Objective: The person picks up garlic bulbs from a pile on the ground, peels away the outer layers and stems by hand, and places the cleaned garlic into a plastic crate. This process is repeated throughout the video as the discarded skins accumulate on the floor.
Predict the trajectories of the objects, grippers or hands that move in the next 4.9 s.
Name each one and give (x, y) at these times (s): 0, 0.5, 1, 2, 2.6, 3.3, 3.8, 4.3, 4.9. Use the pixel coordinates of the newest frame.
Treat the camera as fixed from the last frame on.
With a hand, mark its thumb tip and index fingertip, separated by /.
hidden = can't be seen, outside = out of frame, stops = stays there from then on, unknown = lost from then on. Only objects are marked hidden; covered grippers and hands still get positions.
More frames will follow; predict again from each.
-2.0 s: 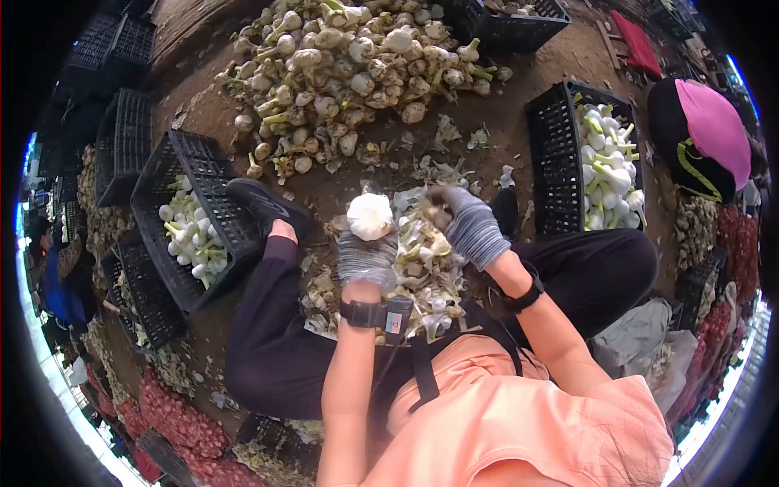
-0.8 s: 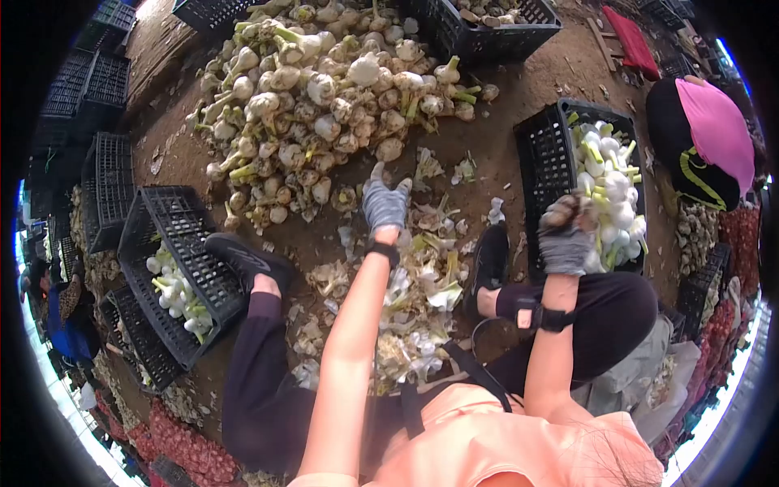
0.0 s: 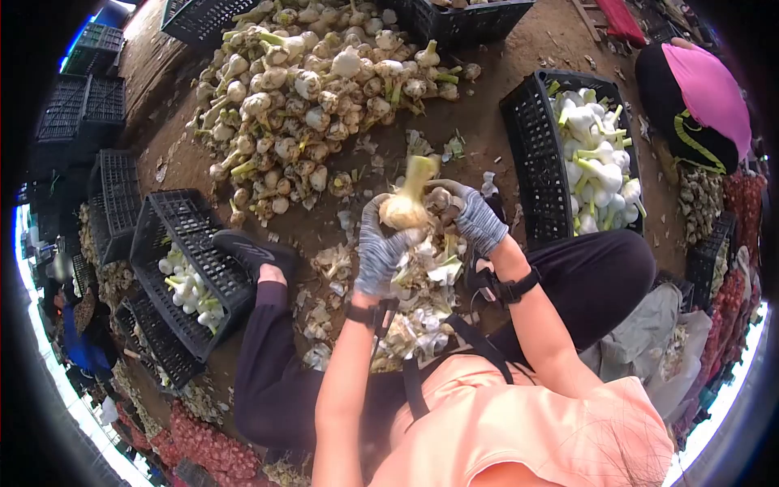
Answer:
large garlic bulb with thick green stem: (404, 208) (399, 269) (367, 272) (378, 282) (373, 276) (394, 270) (395, 286) (355, 258) (386, 280)
left hand: (421, 234)/(393, 195) (408, 311)/(388, 253) (331, 270)/(373, 262) (341, 277)/(388, 274) (373, 304)/(351, 263) (406, 282)/(385, 257) (372, 307)/(373, 279) (318, 274)/(331, 251) (363, 294)/(354, 259)
right hand: (432, 194)/(428, 196) (428, 260)/(418, 251) (440, 346)/(425, 331) (395, 282)/(394, 264) (405, 291)/(401, 277) (427, 283)/(417, 268) (434, 238)/(414, 241) (419, 307)/(408, 283) (404, 278)/(397, 256)

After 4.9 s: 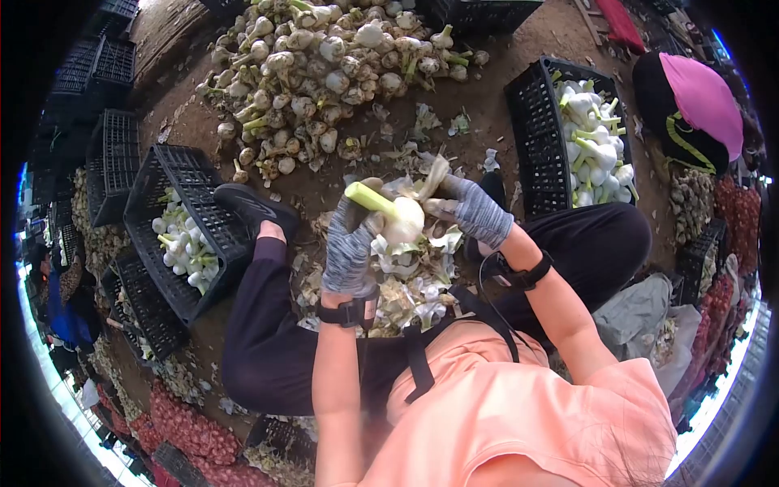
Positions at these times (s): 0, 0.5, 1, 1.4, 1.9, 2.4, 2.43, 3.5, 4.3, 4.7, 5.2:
large garlic bulb with thick green stem: (402, 219) (402, 218) (366, 204) (389, 207) (462, 173) (584, 184) stops
garlic bulb with short green stem: hidden hidden (349, 148) (349, 148) (349, 148) (351, 139) (351, 137) (422, 212) (418, 230) (422, 248) (386, 211)
left hand: (387, 216)/(378, 184) (391, 219)/(380, 191) (337, 210)/(351, 197) (360, 210)/(372, 201) (415, 180)/(402, 174) (359, 142)/(348, 135) (361, 141)/(351, 135) (442, 238)/(409, 189) (420, 227)/(418, 213) (393, 254)/(400, 235) (351, 214)/(364, 201)
right hand: (424, 208)/(416, 191) (429, 207)/(426, 186) (471, 199)/(453, 189) (401, 210)/(412, 191) (470, 162)/(460, 151) (495, 146)/(491, 141) (481, 150)/(478, 144) (438, 191)/(434, 191) (450, 218)/(441, 204) (433, 204)/(429, 213) (424, 234)/(418, 169)

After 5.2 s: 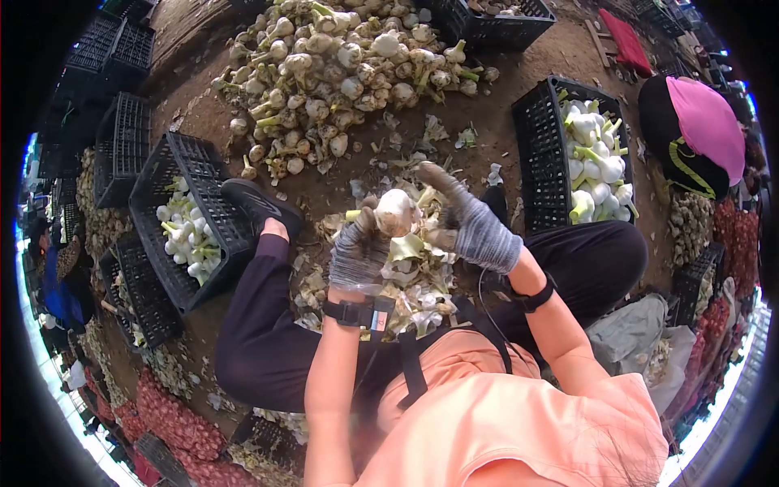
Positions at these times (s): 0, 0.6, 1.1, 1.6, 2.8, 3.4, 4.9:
garlic bulb with short green stem: (393, 212) (387, 205) (412, 203) (573, 158) hidden hidden hidden
garlic bulb with long slender stem: hidden hidden hidden hidden (413, 161) (402, 208) (405, 228)
left hand: (359, 213)/(371, 202) (360, 204)/(366, 198) (385, 205)/(390, 201) (400, 185)/(384, 171) (435, 182)/(401, 149) (367, 195)/(394, 207) (392, 226)/(390, 201)
right hand: (429, 236)/(427, 173) (515, 195)/(484, 178) (406, 214)/(406, 184) (576, 145)/(563, 137) (427, 145)/(419, 148) (434, 219)/(428, 200) (419, 215)/(417, 206)

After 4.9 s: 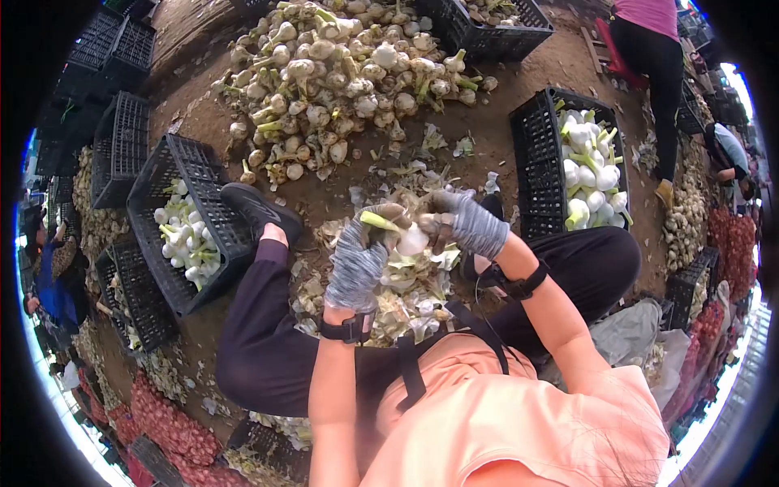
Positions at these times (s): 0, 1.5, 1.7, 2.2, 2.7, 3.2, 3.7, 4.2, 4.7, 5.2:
garlic bulb with long slender stem: (408, 236) (253, 209) hidden hidden hidden hidden hidden hidden hidden hidden
small garlic bulb with green stem: hidden hidden hidden (399, 95) (362, 195) (362, 217) (369, 224) (371, 237) (382, 239) (370, 234)
left hand: (396, 234)/(394, 209) (242, 223)/(244, 221) (185, 242)/(182, 242) (337, 201)/(333, 195) (378, 214)/(352, 182) (362, 236)/(350, 201) (338, 215)/(339, 210) (357, 237)/(352, 217) (378, 241)/(366, 216) (356, 234)/(347, 217)
right hand: (423, 223)/(420, 214) (403, 173)/(407, 167) (387, 125)/(392, 123) (389, 90)/(401, 90) (375, 183)/(375, 179) (383, 215)/(377, 203) (393, 223)/(393, 206) (426, 229)/(425, 208) (407, 230)/(403, 220) (410, 217)/(410, 206)

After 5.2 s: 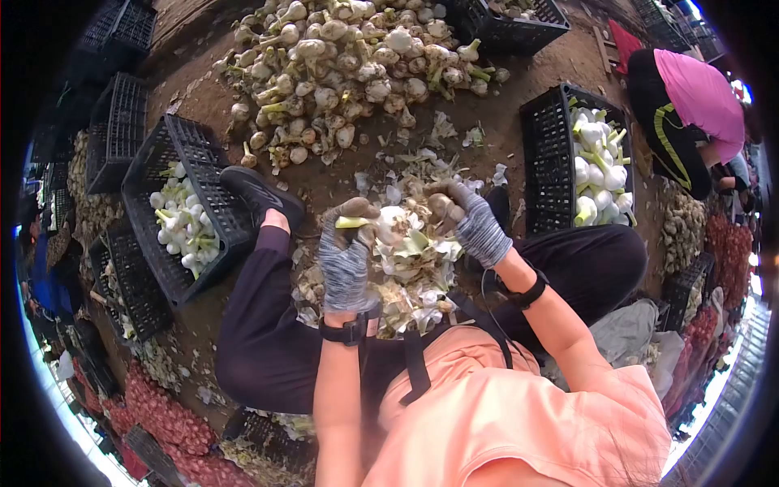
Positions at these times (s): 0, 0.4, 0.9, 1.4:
small garlic bulb with green stem: (388, 224) (396, 227) (372, 219) (222, 198)
left hand: (373, 224)/(363, 205) (375, 228)/(364, 203) (355, 226)/(357, 213) (225, 207)/(225, 197)
right hand: (430, 208)/(428, 196) (424, 220)/(419, 211) (398, 217)/(399, 193) (407, 159)/(412, 156)

